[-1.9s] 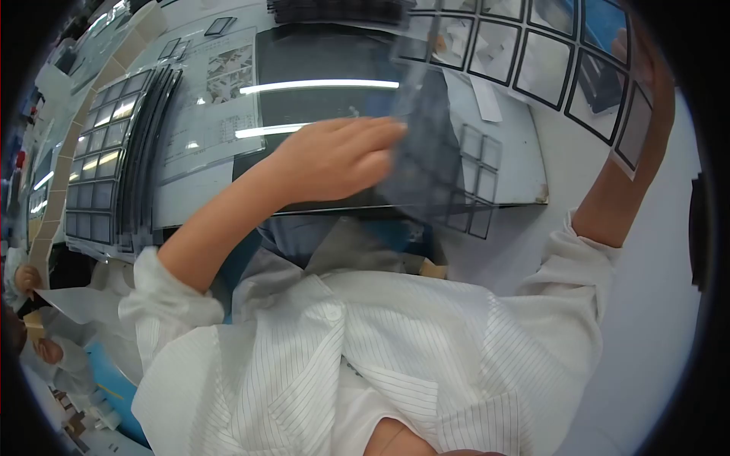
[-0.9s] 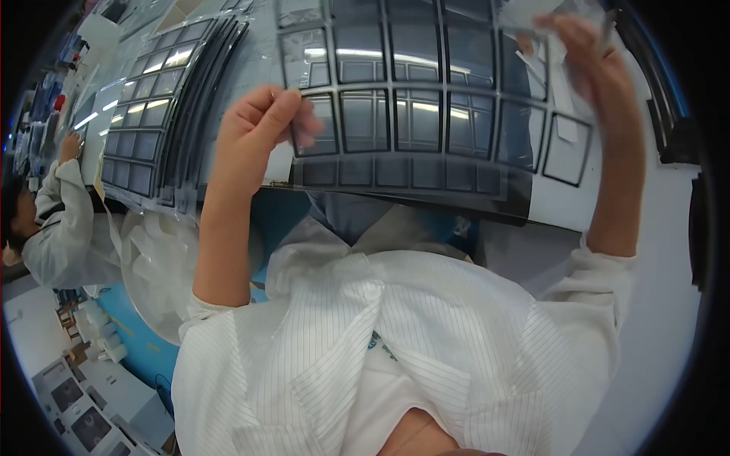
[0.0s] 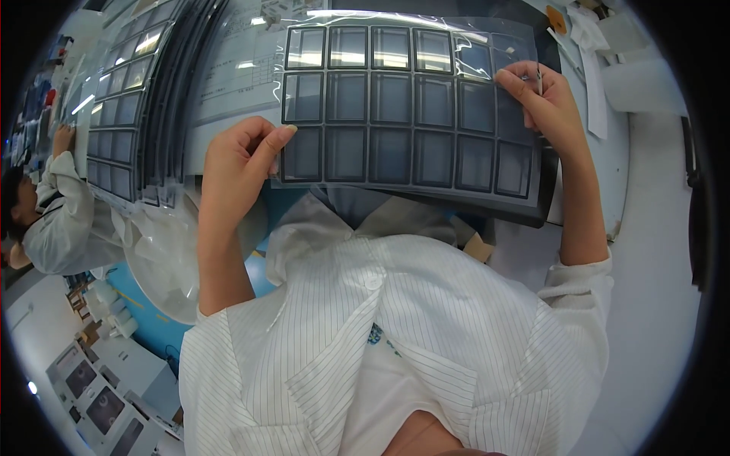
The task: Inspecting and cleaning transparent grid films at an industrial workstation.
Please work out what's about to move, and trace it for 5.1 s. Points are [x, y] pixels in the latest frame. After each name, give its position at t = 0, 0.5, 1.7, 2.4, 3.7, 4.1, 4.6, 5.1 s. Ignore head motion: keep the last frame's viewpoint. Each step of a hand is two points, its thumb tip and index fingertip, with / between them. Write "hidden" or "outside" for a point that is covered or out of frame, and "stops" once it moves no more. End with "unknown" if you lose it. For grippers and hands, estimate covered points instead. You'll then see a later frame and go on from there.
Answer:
transparent film sheet with black grid: [411, 105] [423, 106] [414, 106] [416, 105] [416, 95] [409, 151] [396, 165] [372, 161]
small craft knife: [538, 80] [552, 80] [545, 87] [571, 81] [451, 200] [436, 261] [478, 151] [314, 184]
left hand: [291, 131]/[278, 153] [307, 139]/[290, 157] [304, 141]/[271, 153] [300, 142]/[270, 152] [285, 171]/[277, 160] [281, 169]/[277, 130] [293, 204]/[278, 143] [297, 199]/[297, 143]
right hand: [501, 73]/[501, 76] [510, 74]/[513, 77] [513, 81]/[515, 82] [523, 82]/[540, 75] [456, 170]/[447, 146] [435, 233]/[426, 212] [477, 169]/[471, 145] [340, 189]/[317, 182]

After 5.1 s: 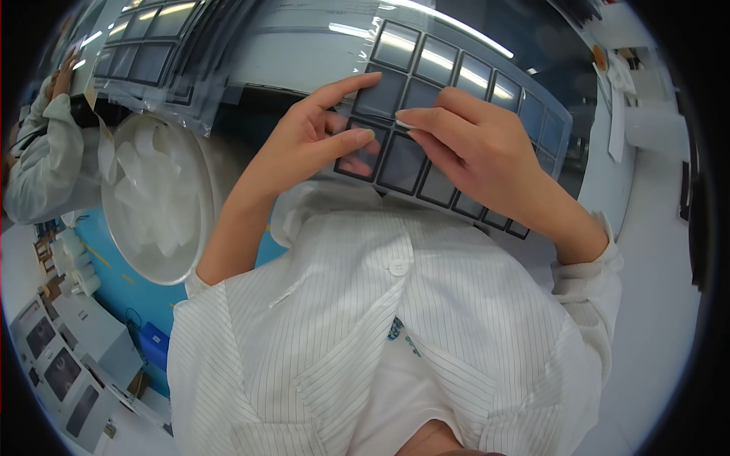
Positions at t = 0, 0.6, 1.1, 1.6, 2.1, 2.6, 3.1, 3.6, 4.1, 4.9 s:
transparent film sheet with black grid: [451, 120] [454, 120] [456, 116] [449, 113] [445, 117] [461, 128] [461, 130] [478, 112] stops
small craft knife: [401, 121] [368, 113] [394, 122] [418, 131] [469, 155] [508, 177] [542, 198] [567, 167] [605, 123] [574, 55]
single-row grid film strip: hidden hidden hidden hidden hidden hidden hidden [440, 245] [516, 47] hidden
left hand: [368, 136]/[375, 82] [372, 136]/[377, 83] [370, 133]/[375, 82] [371, 135]/[373, 80] [368, 135]/[369, 82] [366, 135]/[365, 80] [361, 132]/[358, 78] [431, 236]/[493, 180] outside outside
right hand: [426, 134]/[411, 119] [394, 125]/[378, 111] [389, 124]/[387, 116] [441, 142]/[432, 131] [488, 165]/[485, 156] [523, 185]/[520, 176] [554, 206]/[554, 201] [529, 200]/[535, 155] [573, 133]/[573, 120] [562, 53]/[562, 39]

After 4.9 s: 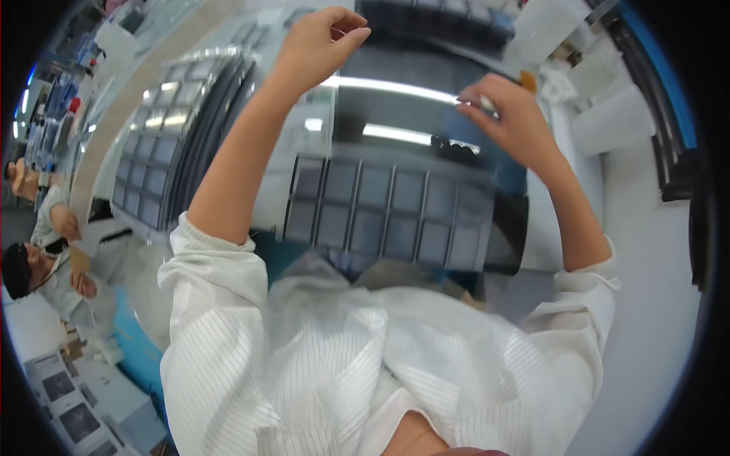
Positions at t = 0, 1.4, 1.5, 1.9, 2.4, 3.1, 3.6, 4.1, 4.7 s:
transparent film sheet with black grid: [388, 212] [369, 247] [370, 248] [348, 246] [345, 250] [346, 261] [339, 249] [346, 247] [369, 250]
small craft knife: [484, 105] [441, 258] [443, 241] [350, 233] [287, 235] [308, 237] [323, 239] [386, 251] [452, 264]
left hand: [365, 35]/[356, 25] [284, 248]/[279, 201] [283, 250]/[278, 203] [289, 252]/[288, 202] [292, 253]/[297, 207] [293, 249]/[298, 204] [293, 255]/[300, 207] [291, 255]/[296, 205] [290, 253]/[293, 203]
right hand: [470, 110]/[468, 94] [422, 274]/[419, 245] [426, 259]/[425, 228] [368, 238]/[346, 226] [306, 239]/[290, 235] [299, 239]/[298, 236] [342, 245]/[327, 240] [405, 254]/[393, 248] [469, 267]/[463, 262]

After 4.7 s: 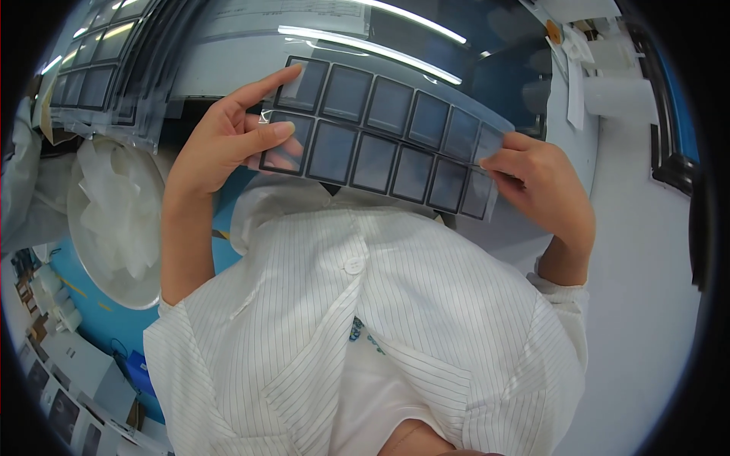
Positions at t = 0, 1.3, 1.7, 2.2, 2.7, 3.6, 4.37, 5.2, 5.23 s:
transparent film sheet with black grid: [391, 137] [410, 112] [413, 114] outside outside stops
small craft knife: [480, 168] [516, 114] [506, 152] outside [505, 15] [487, 7] [503, 16] hidden hidden
transparent film sheet with black grid: hidden hidden [133, 3] [133, 3] [133, 3] [117, 24] [118, 7] [141, 11] [138, 15]
left hand: [289, 132]/[292, 75] [306, 60]/[305, 16] [300, 100]/[343, 50] unknown
right hand: [499, 174]/[493, 167] [497, 142]/[504, 122] [490, 157]/[490, 127] outside [501, 12]/[501, 4] [488, 8]/[489, 0] [492, 5]/outside unknown

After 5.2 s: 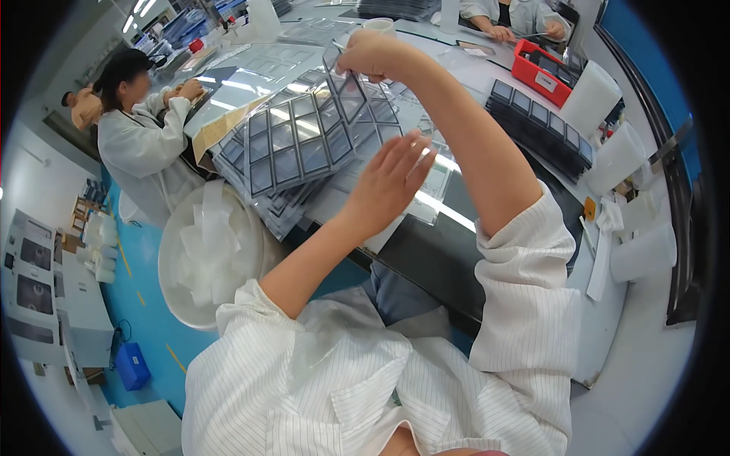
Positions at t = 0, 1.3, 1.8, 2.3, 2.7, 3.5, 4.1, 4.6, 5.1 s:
small craft knife: hidden hidden [589, 305] [575, 303] [589, 318] stops
transparent film sheet with black grid: [303, 135] [385, 145] [493, 288] [480, 299] [479, 310] stops
left hand: [416, 179]/[429, 162] [294, 141]/[380, 123] [435, 247]/[437, 250] [425, 251]/[419, 260] [427, 256]/[417, 267] [425, 259]/[415, 271] stops
right hand: [342, 76]/[357, 77] [530, 55]/[485, 46] [567, 305]/[567, 305] [559, 294]/[552, 309] [570, 308]/[564, 324] [573, 311]/[565, 327] stops

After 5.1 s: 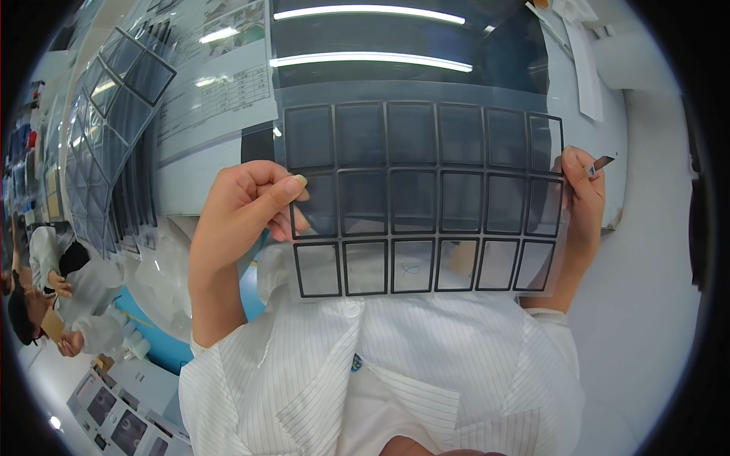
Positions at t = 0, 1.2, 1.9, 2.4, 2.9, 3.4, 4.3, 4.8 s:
small craft knife: [598, 166] [591, 168] [590, 169] [591, 171] [580, 161] [566, 150] stops
left hand: [299, 180]/[300, 197] [292, 180]/[292, 199] [286, 178]/[286, 198] [283, 175]/[281, 196] [289, 177]/[281, 198] [510, 92]/[512, 85] [513, 107]/[526, 99] [525, 96]/[523, 90]
right hand: [570, 145]/[569, 180] [566, 149]/[560, 183] [565, 153]/[558, 188] [567, 154]/[560, 190] [556, 146]/[545, 172] [543, 132]/[528, 146] stops

